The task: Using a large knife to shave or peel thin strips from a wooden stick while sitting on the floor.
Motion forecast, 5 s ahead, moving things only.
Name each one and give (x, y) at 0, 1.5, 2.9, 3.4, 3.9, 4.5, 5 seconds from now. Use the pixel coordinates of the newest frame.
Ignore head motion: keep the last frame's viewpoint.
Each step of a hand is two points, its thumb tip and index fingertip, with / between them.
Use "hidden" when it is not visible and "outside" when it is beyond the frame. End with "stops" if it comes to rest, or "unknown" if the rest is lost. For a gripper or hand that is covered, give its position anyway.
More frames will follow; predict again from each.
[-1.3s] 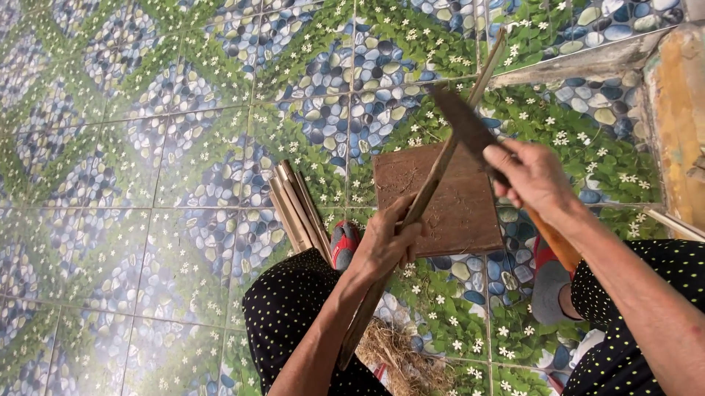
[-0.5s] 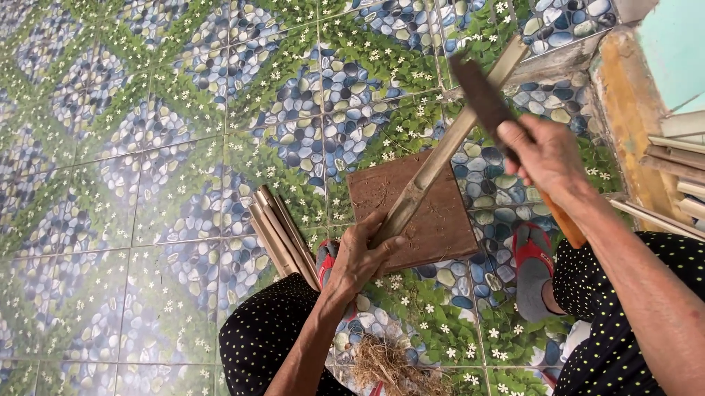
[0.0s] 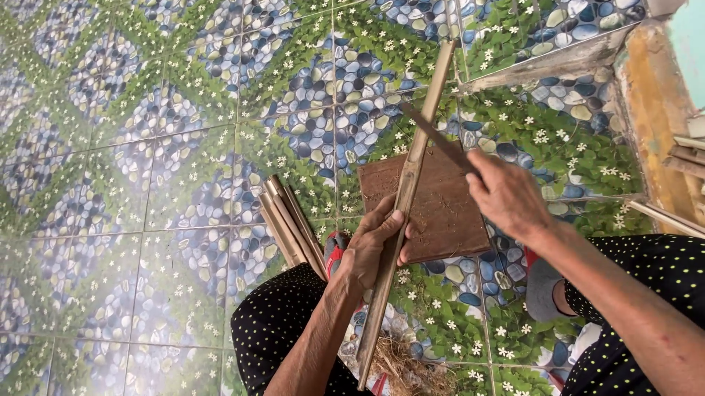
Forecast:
large knife with orange wooden handle: (467, 167) (464, 162) (642, 81) (479, 151) (478, 207) (475, 218) (534, 170)
long flat bamboo stick: (403, 207) (409, 220) (462, 235) (407, 192) (415, 177) (412, 184) (419, 179)
left hand: (403, 213)/(412, 197) (404, 222)/(415, 202) (426, 282)/(450, 250) (405, 222)/(407, 200) (405, 211)/(394, 189) (403, 217)/(396, 190) (398, 219)/(393, 195)
right hand: (473, 178)/(470, 172) (476, 162)/(469, 154) (639, 89)/(625, 85) (481, 158)/(483, 157) (461, 180)/(449, 162) (454, 197)/(444, 167) (511, 145)/(495, 107)

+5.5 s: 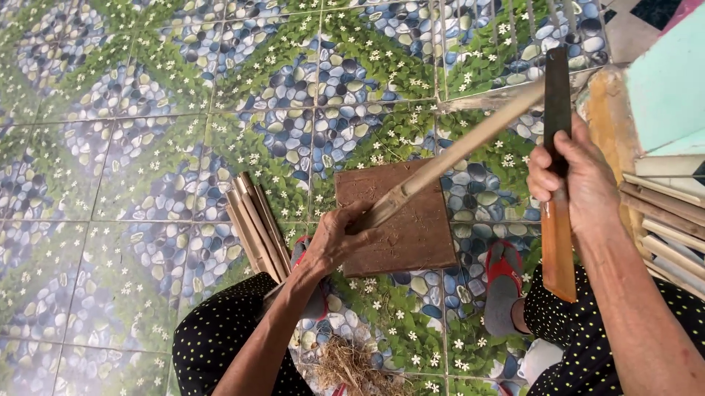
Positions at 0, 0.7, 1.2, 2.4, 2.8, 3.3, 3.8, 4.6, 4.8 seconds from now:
large knife with orange wooden handle: (557, 167) (477, 209) (470, 199) (482, 186) (476, 185) (467, 189) (439, 197) (399, 208) (390, 209)
long flat bamboo stick: (401, 195) (399, 190) (397, 176) (435, 158) (421, 155) (374, 162) (346, 169) (337, 191) (337, 188)
left hand: (379, 232)/(378, 219) (375, 226)/(369, 217) (376, 206)/(373, 181) (365, 193)/(356, 155) (362, 185)/(373, 162) (346, 164)/(356, 158) (346, 165)/(343, 159) (334, 189)/(331, 180) (334, 182)/(324, 172)
right hand: (557, 136)/(554, 102) (467, 177)/(468, 149) (469, 174)/(465, 149) (499, 157)/(487, 122) (489, 148)/(461, 140) (470, 151)/(445, 141) (441, 168)/(436, 165) (398, 189)/(397, 180) (392, 193)/(389, 181)

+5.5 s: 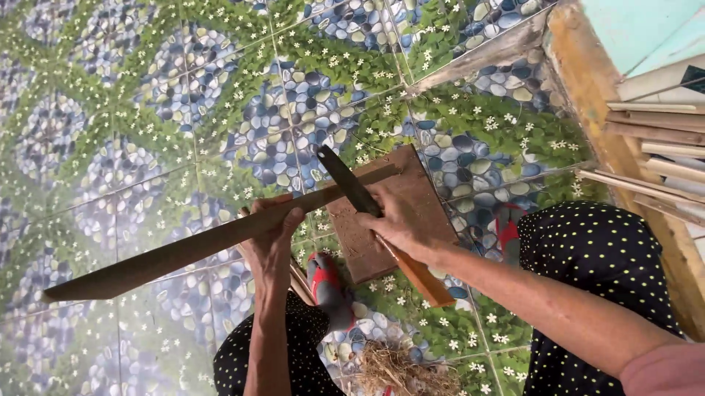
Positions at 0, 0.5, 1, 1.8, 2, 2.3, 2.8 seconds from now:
large knife with orange wooden handle: (377, 220) (420, 201) (413, 193) (411, 203) (400, 215) (383, 224) (379, 231)
long flat bamboo stick: (260, 223) (252, 222) (261, 227) (252, 235) (254, 238) (257, 238) (269, 236)
left hand: (302, 202)/(290, 197) (305, 200)/(293, 194) (311, 207)/(296, 199) (283, 216)/(275, 218) (286, 215)/(276, 215) (294, 218)/(281, 219) (297, 219)/(287, 221)
right hand: (358, 221)/(366, 199) (401, 186)/(404, 189) (398, 182)/(401, 185) (398, 185)/(399, 192) (379, 195)/(383, 202) (364, 206)/(372, 217) (357, 206)/(364, 217)

